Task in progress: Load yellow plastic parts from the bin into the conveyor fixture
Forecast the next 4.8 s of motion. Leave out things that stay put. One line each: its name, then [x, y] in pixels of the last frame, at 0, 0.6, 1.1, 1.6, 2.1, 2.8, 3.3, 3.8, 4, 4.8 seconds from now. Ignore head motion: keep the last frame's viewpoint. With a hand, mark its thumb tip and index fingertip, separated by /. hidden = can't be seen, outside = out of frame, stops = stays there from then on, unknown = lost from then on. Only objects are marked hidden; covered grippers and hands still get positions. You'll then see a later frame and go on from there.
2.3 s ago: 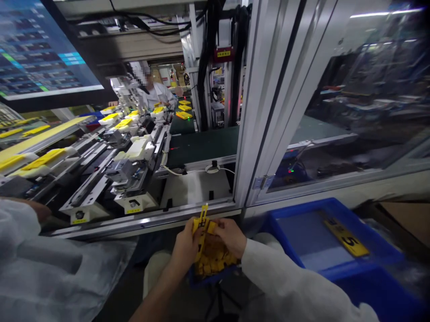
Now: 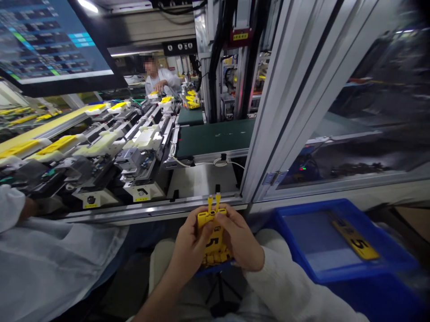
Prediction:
yellow plastic number 5 tag: [212, 233] [207, 217] [206, 213] [194, 187] [179, 182] stops
left hand: [210, 224]/[208, 210] [203, 215]/[205, 210] [201, 212]/[202, 209] [200, 228]/[203, 222] [204, 190]/[206, 186] [207, 188]/[206, 190] stops
right hand: [217, 214]/[211, 211] [211, 218]/[208, 212] [221, 207]/[210, 208] [194, 189]/[196, 184] [210, 188]/[210, 187] [217, 179]/[216, 181] stops

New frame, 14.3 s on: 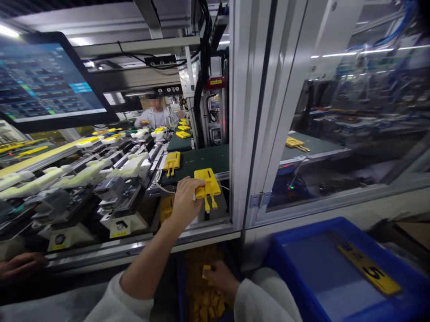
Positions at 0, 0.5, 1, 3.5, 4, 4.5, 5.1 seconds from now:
yellow plastic number 5 tag: [207, 183] [190, 280] [198, 297] [190, 208] [190, 208] hidden hidden
yellow plastic number 5 tag: [173, 161] [173, 161] [173, 161] [173, 161] [174, 157] [202, 180] [212, 309]
small yellow plastic cap: [207, 271] [218, 262] [205, 268] hidden hidden hidden hidden
left hand: [200, 194]/[204, 185] [189, 262]/[185, 253] [202, 274]/[203, 258] [201, 173]/[198, 167] [197, 165]/[180, 163] [199, 193]/[205, 186] [212, 292]/[211, 285]
right hand: [203, 270]/[200, 272] [217, 262]/[216, 255] [211, 269]/[208, 268] unknown

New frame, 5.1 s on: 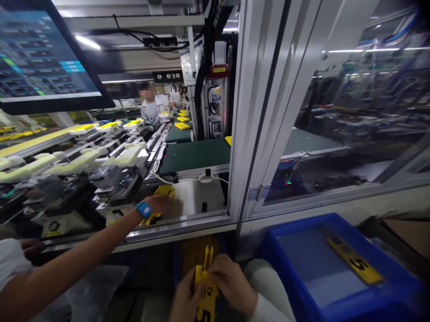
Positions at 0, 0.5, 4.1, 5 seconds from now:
yellow plastic number 5 tag: [206, 295] [202, 292] [192, 201] [192, 201]
yellow plastic number 5 tag: [228, 140] [228, 140] [204, 270] [199, 299]
small yellow plastic cap: hidden hidden [213, 251] [215, 260]
left hand: [208, 279]/[206, 273] [205, 271]/[203, 264] [197, 242]/[196, 242] [202, 271]/[202, 270]
right hand: [213, 274]/[210, 275] [209, 265]/[204, 267] [213, 250]/[212, 251] [214, 262]/[214, 251]

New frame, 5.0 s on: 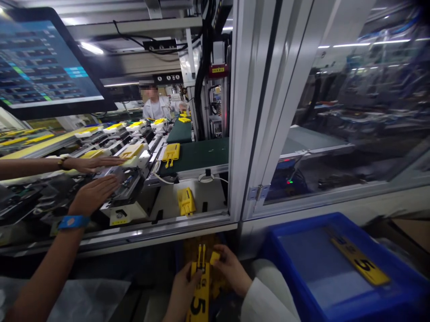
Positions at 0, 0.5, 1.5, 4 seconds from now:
yellow plastic number 5 tag: [199, 297] [201, 300] [209, 275] [189, 200]
yellow plastic number 5 tag: [171, 152] [171, 152] [171, 152] [191, 165]
small yellow plastic cap: [215, 259] [207, 271] hidden hidden
left hand: [202, 269]/[202, 269] [208, 276]/[207, 276] [211, 260]/[209, 256] [190, 180]/[194, 168]
right hand: [214, 261]/[214, 250] [209, 271]/[205, 270] [213, 258]/[208, 259] [212, 262]/[207, 259]

